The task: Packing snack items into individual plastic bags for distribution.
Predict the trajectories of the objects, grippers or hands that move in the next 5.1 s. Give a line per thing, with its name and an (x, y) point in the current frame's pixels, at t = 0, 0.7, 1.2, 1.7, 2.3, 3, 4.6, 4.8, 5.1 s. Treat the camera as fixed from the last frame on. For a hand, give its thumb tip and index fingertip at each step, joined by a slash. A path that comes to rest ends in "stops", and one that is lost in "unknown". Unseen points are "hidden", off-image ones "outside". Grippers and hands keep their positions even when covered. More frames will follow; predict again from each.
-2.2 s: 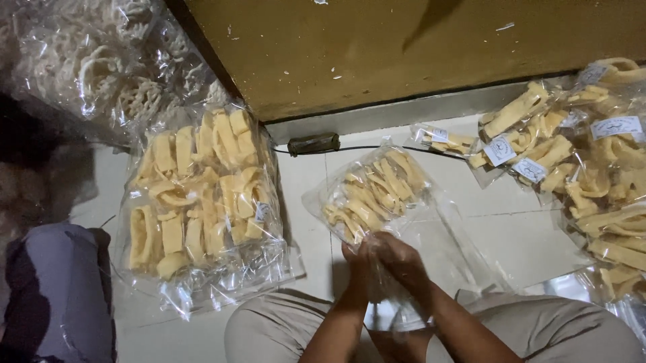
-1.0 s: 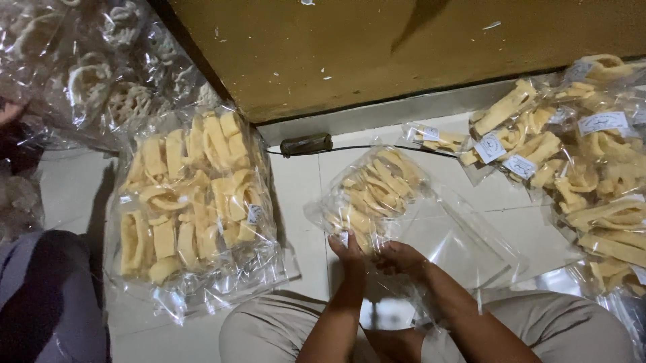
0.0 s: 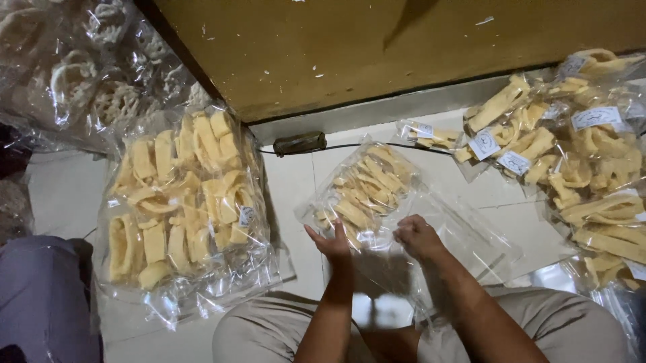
small packet of yellow crackers: (601, 209) (601, 209) (601, 209) (601, 209) (601, 209) (601, 209) (601, 209) (614, 207) (638, 200)
left hand: (339, 219)/(306, 226) (349, 221)/(314, 218) (350, 221)/(310, 219) (353, 221)/(313, 217) (348, 220)/(310, 217) (367, 229)/(359, 212) (357, 236)/(345, 217) stops
right hand: (395, 234)/(396, 227) (379, 221)/(387, 208) (371, 233)/(362, 237) (355, 245)/(349, 228) (396, 241)/(383, 238) (391, 206)/(394, 194) (553, 242)/(566, 223) (582, 206)/(564, 215) (591, 219)/(611, 205)

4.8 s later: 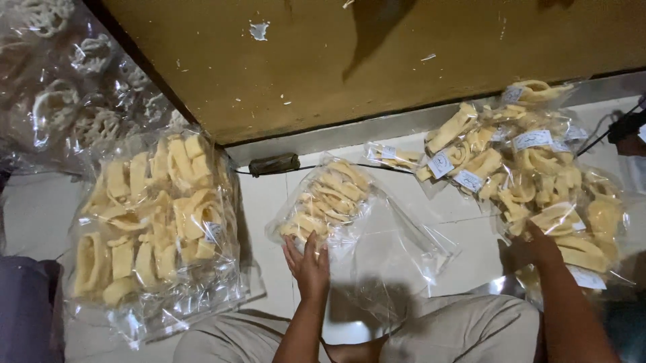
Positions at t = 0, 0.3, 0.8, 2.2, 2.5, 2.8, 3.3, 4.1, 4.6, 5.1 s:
large clear plastic bag, partly filled: (358, 237) (362, 238) (360, 241) (360, 241) (366, 238) (371, 241) (364, 235) (366, 232) (361, 228) (368, 225)
small packet of yellow crackers: (555, 219) (559, 209) (405, 294) (450, 285) (510, 262) (466, 288) (428, 259) (357, 238) stops
left hand: (325, 249)/(315, 233) (327, 249)/(319, 233) (400, 304)/(368, 267) (434, 308)/(406, 255) (433, 325)/(440, 323) (408, 301)/(422, 279) (399, 277)/(410, 250) (411, 301)/(425, 279) (376, 260)/(374, 246) (360, 222)/(348, 202)
right hand: (533, 220)/(519, 228) (531, 228)/(547, 216) (426, 344)/(439, 297) (467, 305)/(467, 271) (525, 292)/(526, 248) (480, 305)/(469, 284) (426, 276)/(423, 248) (372, 242)/(359, 230) (369, 249)/(371, 223) (364, 230)/(359, 233)

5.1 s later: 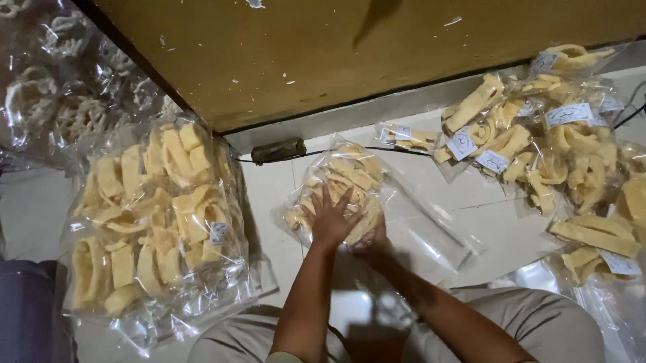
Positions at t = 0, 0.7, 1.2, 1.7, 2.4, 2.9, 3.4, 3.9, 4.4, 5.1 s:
large clear plastic bag, partly filled: (376, 217) (369, 220) (360, 213) (362, 219) (366, 221) (365, 216) stops
small packet of yellow crackers: (363, 226) (375, 205) (366, 203) (369, 206) (355, 208) stops
small packet of yellow crackers: (593, 264) (593, 264) (593, 264) (593, 264) (593, 264) (612, 259) (441, 302) (412, 322) (414, 342) outside
left hand: (366, 214)/(352, 191) (379, 218)/(379, 193) (369, 212)/(372, 189) (373, 216)/(364, 187) (369, 272)/(352, 241) (366, 270)/(359, 244) (396, 307)/(406, 280) (410, 345)/(390, 283) (416, 353)/(381, 285) outside/(410, 325)
right hand: (370, 221)/(365, 223) (372, 222)/(374, 214) (343, 236)/(349, 228) (376, 278)/(368, 262) (541, 245)/(535, 228) (571, 258)/(569, 251) (512, 324)/(516, 323) outside/(438, 314) (438, 362)/(431, 316) (461, 320)/(462, 325)

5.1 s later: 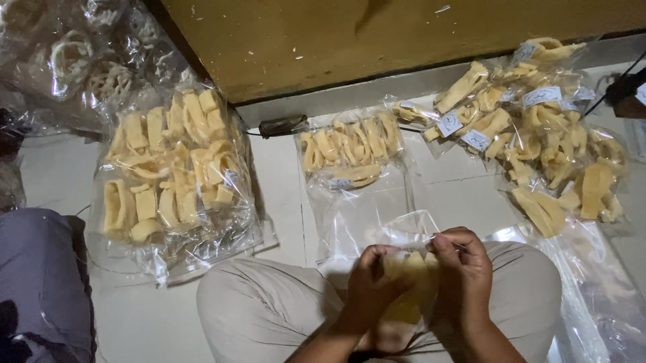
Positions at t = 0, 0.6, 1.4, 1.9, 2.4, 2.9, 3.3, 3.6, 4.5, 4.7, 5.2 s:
small packet of yellow crackers: (409, 282) (407, 282) (375, 268) (373, 258) (355, 251) (358, 252) (357, 249) (358, 246) (366, 251) (371, 251) (378, 252)
small packet of yellow crackers: (415, 113) (415, 113) (415, 113) (415, 113) (415, 113) (415, 113) (407, 113) (420, 108) (387, 272) (396, 271) (401, 277)
left hand: (411, 283)/(398, 255) (405, 280)/(397, 259) (363, 261)/(391, 273) (356, 250)/(373, 253) (341, 237)/(353, 237) (347, 251)/(359, 243) (347, 255)/(352, 241) (350, 249)/(363, 239) (356, 244)/(355, 217) (369, 251)/(361, 222) (378, 255)/(368, 226)
right hand: (438, 243)/(438, 246) (426, 253)/(431, 252) (381, 343)/(376, 316) (369, 323)/(362, 309) (431, 179)/(424, 172) (416, 142)/(420, 133) (422, 140)/(420, 130) (443, 139)/(443, 131) (430, 298)/(417, 284) (436, 251)/(431, 234) (428, 226)/(425, 224)

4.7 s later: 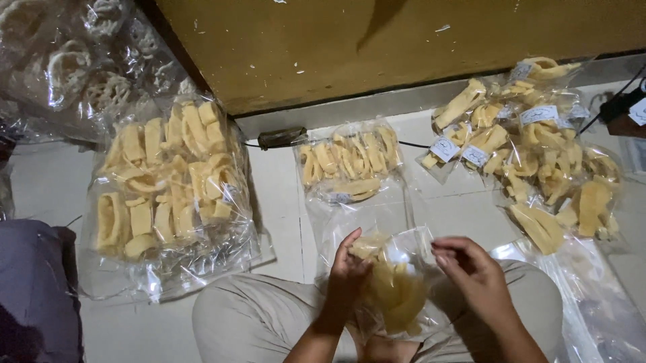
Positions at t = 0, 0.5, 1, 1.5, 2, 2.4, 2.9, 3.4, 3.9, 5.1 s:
small packet of yellow crackers: (373, 264) (381, 266) (382, 262) (391, 276) (393, 283) (397, 277) (413, 288) (447, 304) (458, 297) (372, 262)
small packet of yellow crackers: (402, 287) (409, 296) (419, 300) (415, 316) (415, 310) (413, 300) (433, 306) (463, 315) (478, 307) (387, 280)
left hand: (371, 264)/(363, 233) (381, 270)/(370, 238) (380, 266)/(366, 232) (377, 268)/(383, 242) (370, 266)/(382, 257) (421, 322)/(370, 235) (422, 309)/(381, 242) (426, 296)/(410, 258) (364, 266)/(364, 264) (364, 240)/(371, 223)
right hand: (439, 265)/(435, 247) (433, 240)/(430, 238) (447, 236)/(449, 233) (418, 253)/(420, 253) (420, 264)/(421, 260) (430, 240)/(434, 241) (437, 328)/(459, 235) (469, 326)/(456, 282) (470, 336)/(479, 250) (402, 280)/(373, 253)

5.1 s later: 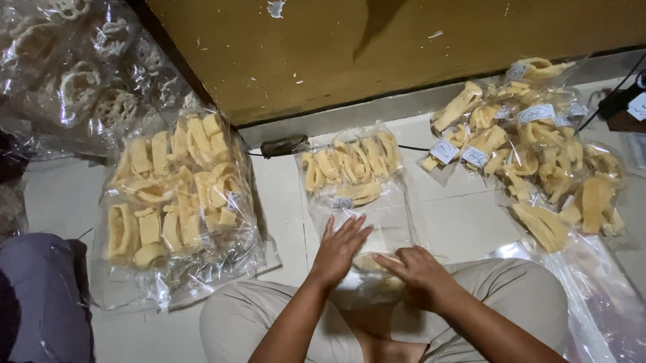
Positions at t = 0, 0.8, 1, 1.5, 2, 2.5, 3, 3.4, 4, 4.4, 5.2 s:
large clear plastic bag, partly filled: (360, 207) (365, 204) (360, 202) (360, 200) (362, 195) (364, 196) (365, 192) (362, 198) (365, 191) (365, 187) (368, 194)
small packet of yellow crackers: (373, 266) (385, 217) (384, 216) (388, 211) (388, 207) (392, 202) (390, 201) (393, 204) (396, 199) (393, 199) (397, 211)
small packet of yellow crackers: (388, 282) (400, 214) (402, 210) (411, 214) (415, 208) (420, 209) (420, 208) (412, 200) (417, 197) (414, 194) (419, 203)
left hand: (365, 245)/(371, 228) (375, 261)/(390, 249) (376, 263)/(389, 250) (379, 261)/(391, 246) (380, 263)/(393, 247) (385, 267)/(399, 252) (389, 269)/(403, 260) (437, 252)/(447, 234) (445, 243)/(447, 243) (451, 246)/(451, 227) (372, 264)/(378, 239)
right hand: (404, 283)/(374, 257) (388, 235)/(397, 211) (392, 227)/(398, 199) (386, 235)/(386, 210) (385, 232)/(380, 208) (393, 232)/(388, 209) (393, 236)/(387, 209) (389, 230)/(396, 204) (399, 220)/(398, 196) (388, 228)/(388, 204) (356, 246)/(354, 224)

